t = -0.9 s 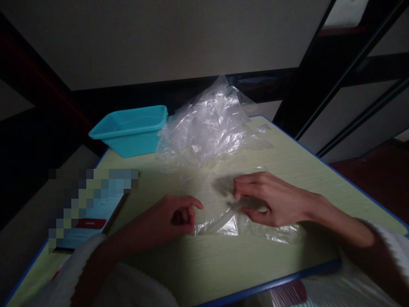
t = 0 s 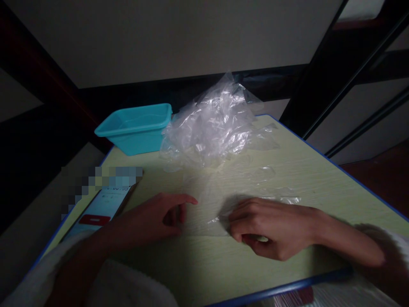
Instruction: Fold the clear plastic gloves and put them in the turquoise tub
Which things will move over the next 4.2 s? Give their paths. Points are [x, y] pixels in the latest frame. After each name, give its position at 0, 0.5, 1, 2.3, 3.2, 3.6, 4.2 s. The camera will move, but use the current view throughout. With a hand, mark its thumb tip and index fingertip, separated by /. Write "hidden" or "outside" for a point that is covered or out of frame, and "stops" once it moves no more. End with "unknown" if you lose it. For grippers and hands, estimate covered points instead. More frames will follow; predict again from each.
clear plastic glove: [235, 203] [234, 207] [236, 207] [241, 212] stops
left hand: [177, 230]/[197, 207] [207, 221]/[217, 205] [224, 279]/[238, 227] [216, 234]/[222, 213] [216, 236]/[220, 215] [216, 236]/[220, 215] [217, 238]/[223, 214]
right hand: [251, 240]/[247, 251] [241, 218]/[244, 226] [238, 199]/[244, 204] [243, 159]/[246, 162] [242, 162]/[237, 169] [241, 168]/[235, 174] [243, 174]/[234, 177]

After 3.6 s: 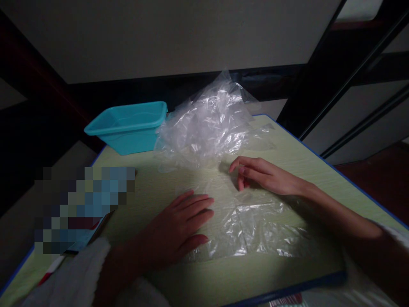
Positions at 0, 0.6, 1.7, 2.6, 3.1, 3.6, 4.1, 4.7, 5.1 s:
clear plastic glove: [235, 215] [235, 216] [235, 218] [235, 218] [236, 220] [246, 231] [252, 237] [250, 233] [245, 231]
left hand: [209, 240]/[214, 218] [210, 242]/[217, 217] [211, 243]/[215, 219] [211, 243]/[215, 220] [216, 262]/[221, 227] outside/[235, 251] [238, 302]/[247, 284] outside outside/[239, 264]
right hand: [237, 170]/[230, 176] [238, 175]/[230, 179] [241, 190]/[226, 192] [250, 183]/[231, 184] [246, 185]/[226, 181] [252, 183]/[233, 177] [247, 191]/[219, 185] [250, 190]/[217, 180] [246, 185]/[220, 182]

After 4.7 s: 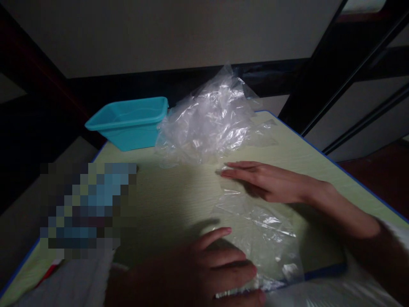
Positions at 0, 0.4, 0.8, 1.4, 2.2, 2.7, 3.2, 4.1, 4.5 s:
clear plastic glove: [252, 227] [248, 224] [245, 223] [235, 222] [233, 224] [238, 221] [237, 220] stops
left hand: outside/[259, 298] [235, 306]/[241, 256] [238, 300]/[248, 280] [192, 200]/[204, 188] [194, 221]/[209, 214] [199, 216]/[213, 211] [192, 215]/[211, 206] stops
right hand: [252, 185]/[219, 175] [248, 180]/[222, 177] [235, 192]/[208, 181] [244, 179]/[222, 170] [244, 230]/[231, 217] [309, 299]/[255, 265] [287, 264]/[250, 239] [280, 233]/[254, 221] [269, 228]/[244, 212]

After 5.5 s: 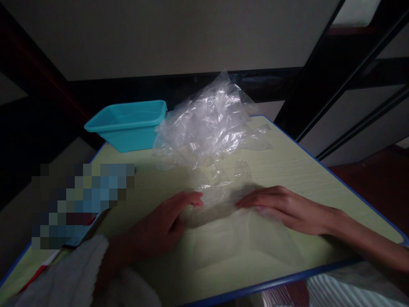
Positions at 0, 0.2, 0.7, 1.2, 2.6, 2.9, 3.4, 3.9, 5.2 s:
clear plastic glove: [227, 213] [225, 198] [224, 178] [222, 178] [222, 184] [220, 186] [220, 190] [220, 192] [223, 185]
left hand: [175, 221]/[201, 202] [182, 226]/[201, 199] [194, 209]/[201, 189] [199, 200]/[197, 183] [192, 203]/[191, 184] [208, 231]/[218, 198] [211, 249]/[217, 205] [206, 234]/[217, 205] [202, 211]/[206, 203]
right hand: [255, 210]/[238, 212] [253, 200]/[249, 212] [243, 179]/[240, 196] [242, 186]/[244, 186] [248, 180]/[245, 164] [240, 214]/[223, 187] [241, 224]/[223, 193] [250, 213]/[238, 210] [259, 190]/[248, 190]

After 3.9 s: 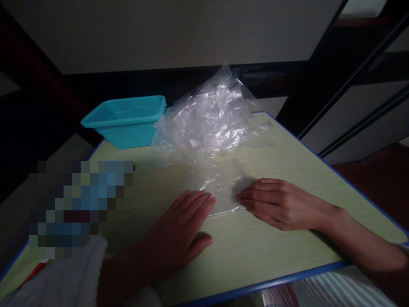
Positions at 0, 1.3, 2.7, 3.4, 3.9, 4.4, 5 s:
clear plastic glove: [220, 189] [224, 183] [222, 209] [217, 211] [219, 209] [220, 212] [221, 213]
left hand: [206, 232]/[217, 203] [202, 209]/[206, 201] [195, 187]/[193, 181] [192, 180]/[190, 192] [187, 180]/[192, 176] [185, 183]/[193, 179] [184, 184]/[190, 183]
right hand: [252, 211]/[239, 208] [261, 188]/[249, 188] [241, 185]/[242, 176] [238, 186]/[247, 186] [241, 179]/[249, 185] [242, 181]/[250, 187] [242, 184]/[249, 187]

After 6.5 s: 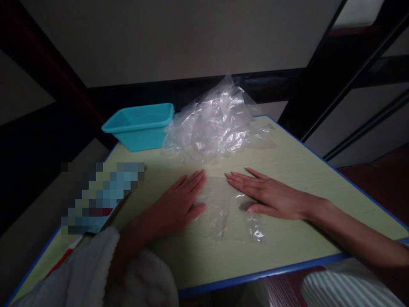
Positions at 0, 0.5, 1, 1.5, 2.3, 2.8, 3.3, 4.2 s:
clear plastic glove: [225, 206] [225, 206] [225, 206] [223, 206] [218, 208] [224, 202] [222, 205] [215, 199]
left hand: [202, 204]/[209, 179] [198, 196]/[208, 183] [201, 206]/[212, 202] [200, 199]/[209, 193] [194, 191]/[203, 182] [194, 193]/[205, 189] [197, 197]/[206, 196] [196, 197]/[204, 198]
right hand: [245, 214]/[226, 181] [251, 193]/[236, 179] [252, 192]/[238, 181] [255, 197]/[243, 192] [232, 211]/[214, 173] [249, 214]/[236, 197] [256, 228]/[237, 215] [242, 205]/[233, 203]

